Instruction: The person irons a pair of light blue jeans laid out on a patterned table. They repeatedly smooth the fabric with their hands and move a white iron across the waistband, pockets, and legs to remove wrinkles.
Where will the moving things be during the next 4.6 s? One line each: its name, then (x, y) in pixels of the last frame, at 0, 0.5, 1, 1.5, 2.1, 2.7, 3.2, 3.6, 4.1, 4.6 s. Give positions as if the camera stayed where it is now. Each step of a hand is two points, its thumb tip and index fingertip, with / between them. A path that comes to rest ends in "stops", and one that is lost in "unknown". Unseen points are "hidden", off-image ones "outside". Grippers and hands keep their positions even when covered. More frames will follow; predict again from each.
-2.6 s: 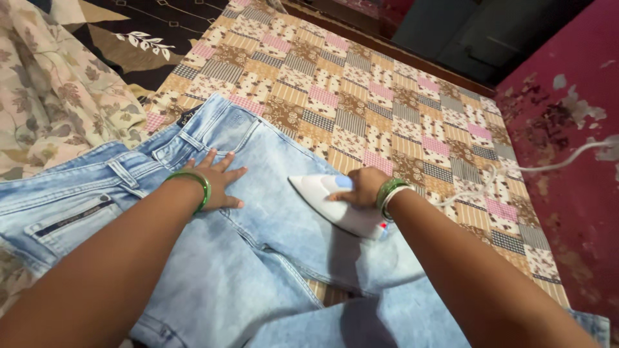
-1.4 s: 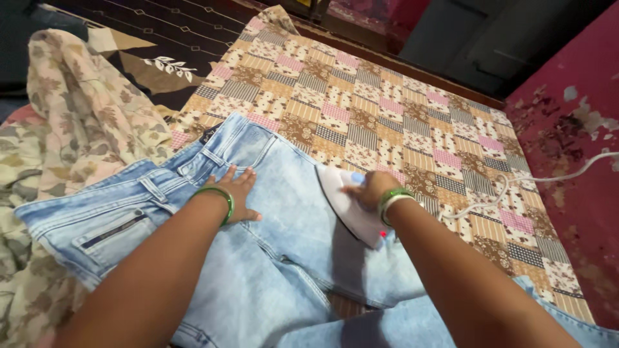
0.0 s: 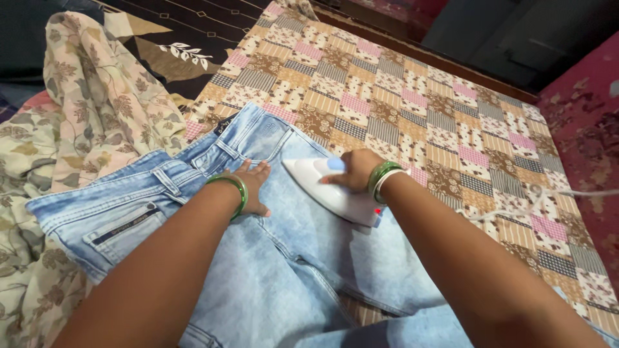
white and blue iron: (333, 189) (329, 180) (311, 213) (358, 271) (375, 292) (304, 230) (382, 288) (403, 308) (341, 253) (362, 272)
light blue jeans: (309, 251) (309, 251) (309, 251) (309, 251) (309, 251) (309, 251) (329, 263) (332, 263) (305, 268) (308, 263)
left hand: (266, 216)/(268, 166) (259, 215)/(256, 165) (251, 208)/(253, 165) (244, 199)/(252, 165) (243, 198)/(251, 165) (231, 191)/(249, 164) (305, 271)/(301, 261) (298, 269)/(285, 259) (295, 259)/(293, 252) (288, 249)/(288, 248)
right hand: (321, 183)/(348, 171) (315, 165)/(345, 163) (301, 212)/(327, 196) (355, 278)/(376, 259) (376, 301)/(402, 283) (293, 226)/(318, 217) (380, 297)/(406, 288) (400, 321)/(425, 308) (333, 251)/(355, 243) (356, 278)/(377, 264)

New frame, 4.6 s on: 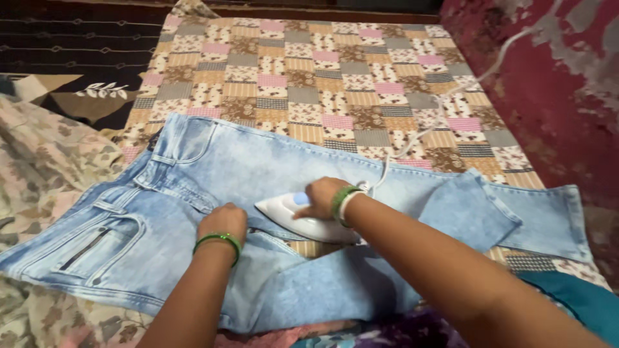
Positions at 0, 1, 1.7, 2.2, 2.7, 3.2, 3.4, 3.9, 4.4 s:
white and blue iron: (303, 215) (277, 211) (319, 220) (301, 188) (301, 185) (285, 171) (288, 152) (333, 206) (335, 172)
light blue jeans: (271, 230) (278, 239) (279, 228) (316, 228) (316, 228) (316, 228) (323, 226) (350, 219) (344, 215)
left hand: (234, 221)/(237, 221) (232, 222)/(230, 217) (229, 220)/(226, 214) (267, 183)/(258, 188) (300, 175)/(283, 155) (284, 150)/(263, 142) (290, 130)/(270, 122) (337, 193)/(320, 178) (340, 150)/(323, 141)
right hand: (296, 220)/(316, 204) (269, 217)/(288, 200) (312, 220)/(337, 212) (306, 159)/(312, 170) (454, 187)/(455, 176) (409, 231)/(399, 202) (411, 236)/(406, 214) (427, 230)/(438, 244) (395, 282)/(409, 288)

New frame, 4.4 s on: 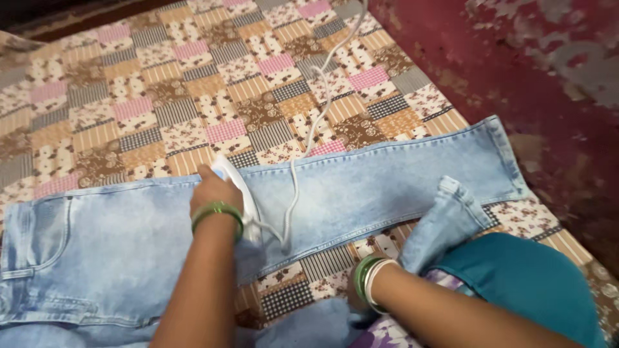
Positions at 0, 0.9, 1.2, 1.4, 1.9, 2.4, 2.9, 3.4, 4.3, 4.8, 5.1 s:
white and blue iron: (235, 206) (222, 252) (219, 246) (206, 204) (200, 188) (270, 243) (262, 183) (265, 217) (123, 219) (209, 247) (232, 191)
light blue jeans: (280, 232) (276, 244) (268, 240) stops
left hand: (228, 179)/(205, 175) (215, 228)/(189, 220) (209, 226)/(183, 222) (199, 183)/(167, 177) (193, 168)/(155, 153) (265, 225)/(241, 218) (257, 160)/(224, 151) (262, 196)/(238, 186) (113, 207)/(75, 201) (201, 226)/(172, 222) (227, 169)/(201, 163)
right hand: (349, 298)/(368, 294) (345, 258)/(356, 239) (341, 263)/(353, 242) (336, 260)/(348, 244) (329, 254)/(346, 242) (356, 248)/(376, 239) (367, 227)/(375, 212) (436, 172)/(450, 150) (412, 191)/(424, 152) (392, 213)/(391, 175) (379, 218)/(374, 178)

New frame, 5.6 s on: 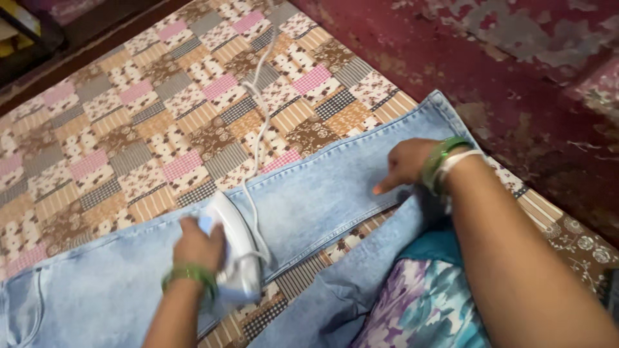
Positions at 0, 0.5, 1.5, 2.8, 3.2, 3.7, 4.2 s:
white and blue iron: (230, 247) (251, 212) (279, 224) (176, 225) (190, 263) (221, 284) (342, 204)
left hand: (219, 224)/(191, 220) (241, 194)/(216, 192) (273, 204)/(251, 199) (161, 203)/(125, 202) (190, 250)/(170, 234) (227, 286)/(203, 276) (353, 210)/(324, 202)
right hand: (379, 199)/(398, 187) (381, 203)/(390, 187) (363, 211)/(354, 181) (372, 206)/(360, 172) (387, 202)/(377, 170) (425, 222)/(418, 201) (436, 189)/(437, 179)

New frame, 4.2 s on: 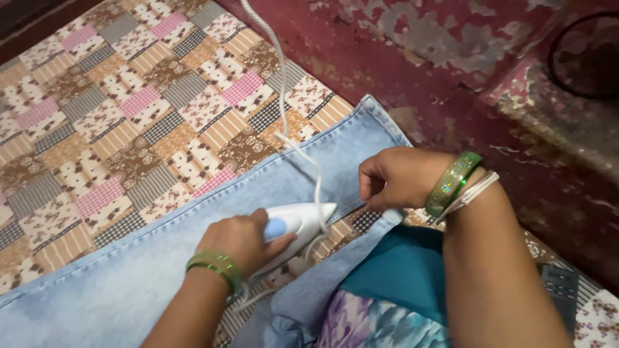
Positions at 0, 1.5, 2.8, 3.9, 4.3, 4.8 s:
white and blue iron: (280, 232) (317, 146) (218, 202) (151, 255) (151, 251) (190, 329)
left hand: (291, 238)/(261, 230) (337, 132)/(304, 126) (231, 189)/(202, 193) (163, 245)/(135, 249) (160, 234)/(129, 244) (204, 322)/(176, 319)
right hand: (370, 212)/(372, 200) (416, 167)/(418, 168) (358, 186)/(348, 148) (353, 194)/(340, 150) (341, 196)/(341, 150) (350, 191)/(342, 155)

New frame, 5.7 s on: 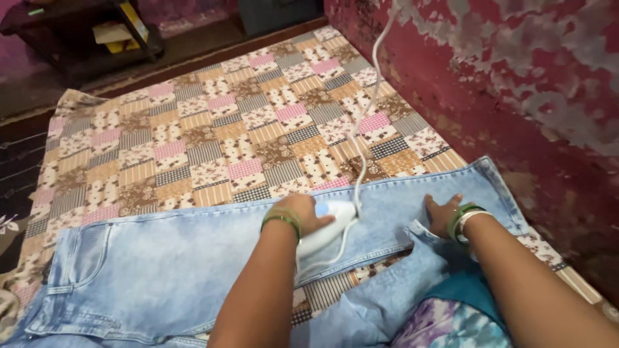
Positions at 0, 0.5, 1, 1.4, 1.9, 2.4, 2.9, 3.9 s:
white and blue iron: (319, 225) (324, 267) (325, 192) (326, 203) (315, 283) (226, 240) (218, 193) (293, 261)
left hand: (333, 221)/(310, 211) (343, 262)/(316, 251) (339, 178)/(315, 174) (340, 190)/(317, 189) (330, 280)/(305, 271) (241, 230)/(215, 232) (231, 180)/(203, 182) (310, 261)/(285, 253)
right hand: (430, 231)/(428, 195) (443, 223)/(443, 199) (428, 230)/(435, 205) (428, 229)/(435, 200) (439, 224)/(439, 204) (408, 206)/(432, 171) (374, 245)/(373, 202) (394, 248)/(389, 196)

